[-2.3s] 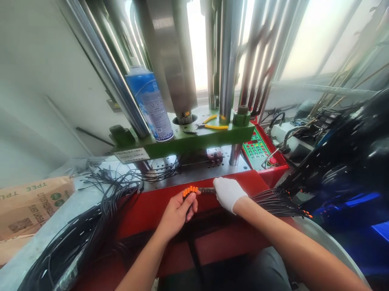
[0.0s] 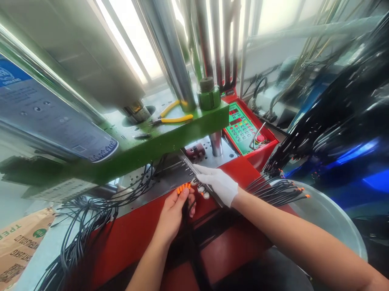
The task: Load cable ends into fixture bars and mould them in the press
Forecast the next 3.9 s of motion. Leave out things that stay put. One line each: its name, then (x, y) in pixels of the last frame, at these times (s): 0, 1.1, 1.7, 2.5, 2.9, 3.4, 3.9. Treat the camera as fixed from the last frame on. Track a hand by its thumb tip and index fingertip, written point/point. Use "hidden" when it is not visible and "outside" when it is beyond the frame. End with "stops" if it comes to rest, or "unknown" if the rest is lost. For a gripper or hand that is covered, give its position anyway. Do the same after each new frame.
metal fixture bar with pins: (202, 181) (197, 180) (194, 181) (194, 180) (189, 178) (193, 177) (191, 179)
left hand: (188, 189)/(192, 192) (193, 196)/(196, 206) (190, 191)/(191, 208) (189, 194)/(193, 199) (193, 194)/(192, 201) (183, 191)/(186, 194) (186, 193)/(186, 200)
right hand: (197, 177)/(191, 166) (195, 180)/(188, 167) (195, 183)/(189, 169) (195, 183)/(188, 169) (195, 186)/(188, 171) (196, 191)/(185, 174) (194, 194)/(183, 176)

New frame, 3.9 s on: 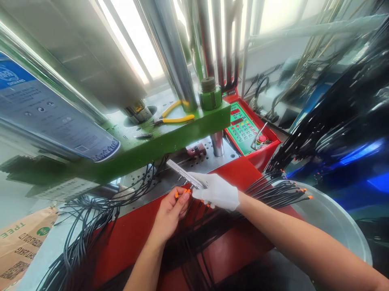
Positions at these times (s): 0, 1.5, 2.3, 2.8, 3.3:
left hand: (187, 194)/(187, 201) (189, 193)/(191, 200) (181, 194)/(182, 197) (178, 193)/(184, 195) (182, 194)/(184, 204)
right hand: (195, 194)/(184, 177) (194, 196)/(186, 179) (196, 199)/(185, 183) (196, 199)/(186, 187) (195, 201)/(184, 182)

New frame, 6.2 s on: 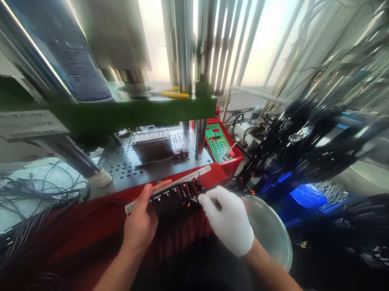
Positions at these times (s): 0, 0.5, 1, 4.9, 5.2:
metal fixture bar with pins: (169, 188) (174, 183) (185, 186) (269, 220) (235, 199)
bunch of black cables with moulded ends: (181, 222) (184, 217) (192, 219) (253, 223) (215, 212)
left hand: (151, 185)/(166, 179) (155, 180)/(170, 175) (162, 183)/(178, 179) (253, 239)/(252, 224) (210, 177)/(211, 178)

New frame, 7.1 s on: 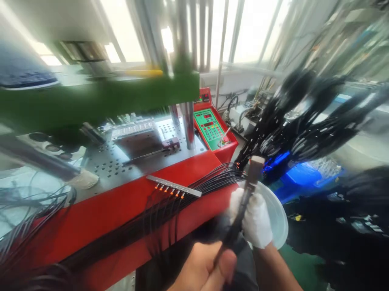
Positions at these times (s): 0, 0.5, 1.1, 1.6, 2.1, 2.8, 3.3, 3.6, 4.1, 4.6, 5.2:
metal fixture bar with pins: (174, 187) (174, 187) (174, 187) (172, 189) (168, 184) (144, 153) (132, 138) (131, 135) (127, 132) stops
metal fixture bar with pins: hidden hidden (184, 166) (168, 164) (175, 167) (175, 167) (175, 167) (175, 167) hidden hidden hidden
bunch of black cables with orange tips: (165, 214) (165, 214) (165, 214) (163, 219) (165, 212) (147, 174) (138, 154) (133, 153) (150, 161) stops
bunch of black cables with moulded ends: (230, 238) (122, 225) (12, 211) (7, 202) stops

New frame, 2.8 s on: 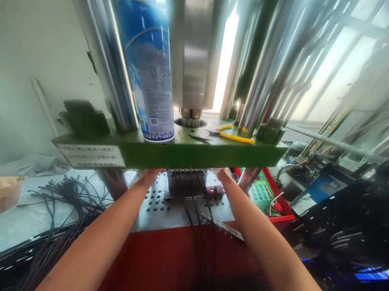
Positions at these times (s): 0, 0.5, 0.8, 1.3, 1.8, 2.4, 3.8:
metal fixture bar with pins: (195, 196) (186, 173) (188, 171) stops
bunch of black cables with orange tips: (196, 227) (190, 195) (191, 196) (201, 209) stops

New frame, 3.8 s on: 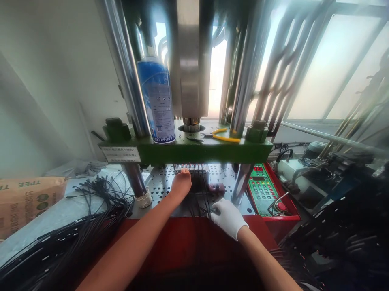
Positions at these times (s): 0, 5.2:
bunch of black cables with orange tips: (199, 200) (198, 246)
left hand: (189, 178)/(186, 175) outside
right hand: (211, 214)/(213, 210) (232, 250)/(229, 272)

